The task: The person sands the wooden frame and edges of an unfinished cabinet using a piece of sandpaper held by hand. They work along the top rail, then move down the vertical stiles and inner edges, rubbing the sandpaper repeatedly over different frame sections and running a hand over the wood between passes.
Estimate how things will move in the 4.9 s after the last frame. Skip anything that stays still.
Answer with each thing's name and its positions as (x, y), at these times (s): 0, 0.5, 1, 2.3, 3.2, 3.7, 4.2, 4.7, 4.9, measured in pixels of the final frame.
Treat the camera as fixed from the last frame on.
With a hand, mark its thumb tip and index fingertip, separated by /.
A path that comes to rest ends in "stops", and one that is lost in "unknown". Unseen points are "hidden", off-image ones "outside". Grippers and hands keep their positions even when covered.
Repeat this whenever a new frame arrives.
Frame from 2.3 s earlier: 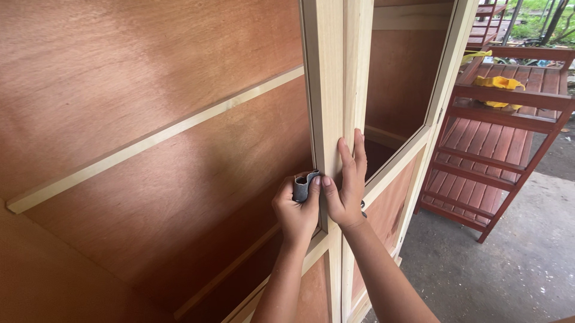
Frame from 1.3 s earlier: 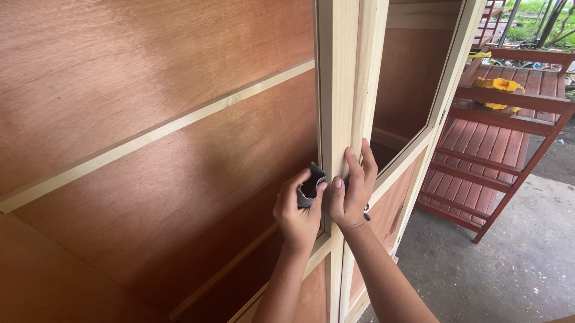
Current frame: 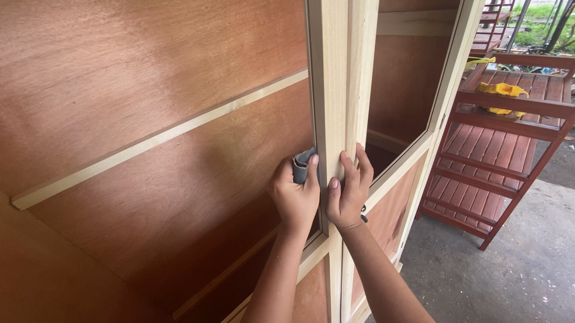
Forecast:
folded dark gray sandpaper: (303, 165) (303, 156) (305, 161) (310, 164) (309, 158) (308, 178) (312, 171) (317, 177) (317, 161)
left hand: (315, 157)/(309, 159) (316, 148)/(312, 155) (316, 154)/(313, 159) (319, 152)/(316, 155) (318, 148)/(316, 150) (320, 162)/(317, 166) (320, 161)/(319, 164) (323, 153)/(322, 155) (325, 153)/(324, 156)
right hand: (336, 177)/(346, 152) (339, 178)/(348, 155) (341, 182)/(350, 158) (354, 144)/(364, 132) stops

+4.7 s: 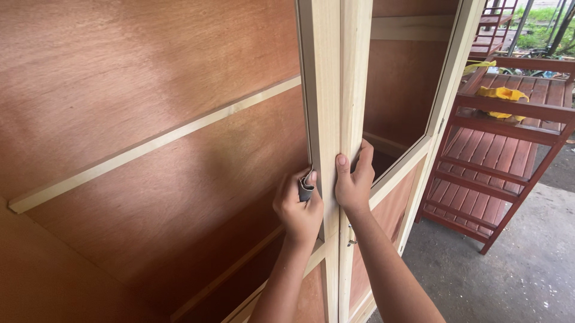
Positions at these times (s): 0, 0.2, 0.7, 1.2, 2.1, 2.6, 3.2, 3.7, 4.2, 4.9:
folded dark gray sandpaper: (305, 186) (306, 170) (304, 177) (300, 175) (304, 206) (293, 187) (293, 197) (293, 198) (292, 185) (296, 207)
left hand: (311, 163)/(310, 164) (314, 162)/(312, 165) (313, 162)/(309, 168) (309, 171)/(307, 173) (311, 190)/(309, 189) (303, 175)/(302, 177) (306, 186)/(302, 189) (306, 181)/(302, 188) (304, 180)/(301, 185) (304, 203)/(299, 206)

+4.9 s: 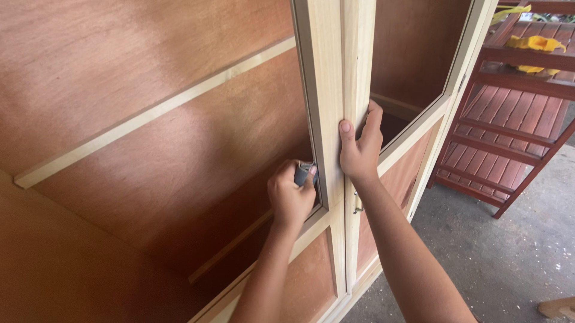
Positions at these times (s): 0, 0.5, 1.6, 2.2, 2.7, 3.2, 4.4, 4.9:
folded dark gray sandpaper: (304, 174) (306, 181) (301, 177) (301, 186) (309, 201) stops
left hand: (313, 170)/(307, 173) (314, 179)/(308, 183) (310, 181)/(310, 185) (309, 189)/(312, 194) (307, 204)/(305, 206) stops
right hand: (345, 120)/(361, 101) (342, 118)/(360, 100) (356, 137)/(346, 146) stops

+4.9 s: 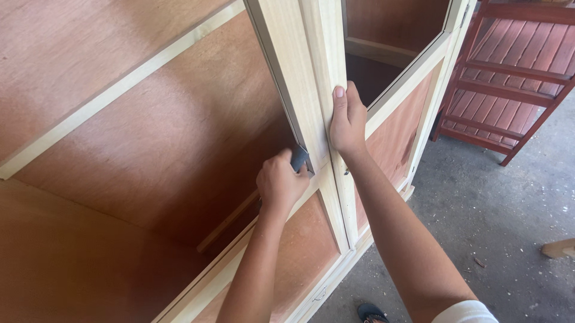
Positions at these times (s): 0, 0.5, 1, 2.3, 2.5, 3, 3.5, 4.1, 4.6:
folded dark gray sandpaper: (298, 160) (300, 163) (299, 156) (292, 144) (296, 153) (295, 154) (291, 140) (289, 124) (297, 134)
left hand: (303, 169)/(296, 170) (301, 169)/(295, 170) (303, 161)/(295, 164) (297, 152)/(290, 151) (298, 157)/(291, 157) (302, 156)/(293, 155) (300, 135)/(294, 140) (296, 113)/(290, 114) (302, 128)/(297, 125)
right hand: (341, 87)/(332, 97) (342, 87)/(332, 97) (344, 86)/(335, 96) (344, 87)/(336, 96) (345, 86)/(337, 97) (345, 86)/(336, 95) (346, 84)/(337, 95) (349, 80)/(337, 90) (351, 76)/(337, 82)

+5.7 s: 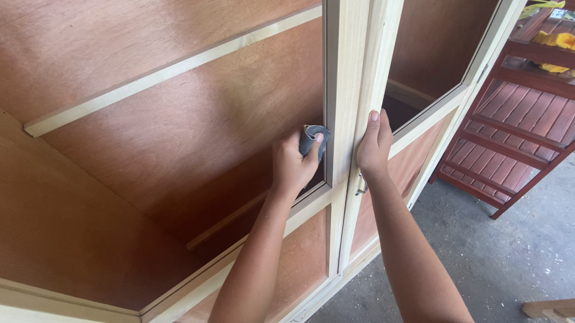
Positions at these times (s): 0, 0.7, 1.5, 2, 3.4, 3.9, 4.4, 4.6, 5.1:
folded dark gray sandpaper: (312, 140) (315, 142) (313, 151) (314, 166) (313, 141) (305, 55) (310, 66) (313, 65) outside
left hand: (320, 135)/(317, 139) (319, 142)/(318, 141) (319, 153)/(316, 153) (320, 168)/(317, 169) (318, 143)/(311, 144) (314, 46)/(312, 48) (317, 52)/(315, 59) (316, 52)/(310, 64) outside
right hand: (377, 113)/(361, 117) (378, 113)/(362, 118) (374, 117)/(360, 120) (372, 117)/(359, 125) (372, 114)/(357, 119) (370, 112)/(357, 116) (371, 113)/(358, 117) (372, 111)/(358, 114) (386, 9)/outside

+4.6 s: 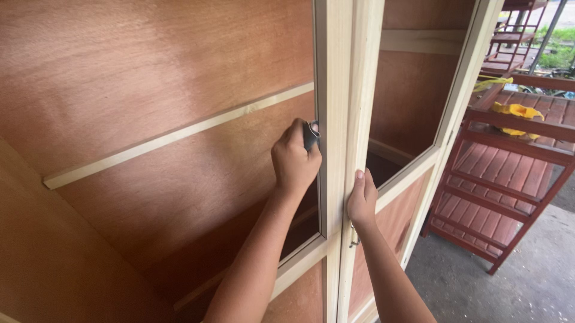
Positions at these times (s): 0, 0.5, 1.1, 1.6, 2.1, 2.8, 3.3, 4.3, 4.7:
folded dark gray sandpaper: (310, 135) (309, 60) (316, 21) outside (327, 76) (327, 160) (319, 198) (240, 205) (164, 272)
left hand: (313, 126)/(308, 135) (313, 54)/(308, 62) (318, 16)/(312, 18) outside (325, 59)/(318, 71) (326, 163)/(320, 153) (319, 190)/(315, 189) (209, 228)/(227, 195) (126, 301)/(119, 288)
right hand: (361, 171)/(350, 173) (366, 97)/(366, 86) (371, 69)/(363, 91) (374, 67)/(367, 89) (379, 68)/(367, 85) (400, 105)/(419, 86) (342, 187)/(337, 182) (231, 218)/(236, 207) (142, 264)/(147, 254)

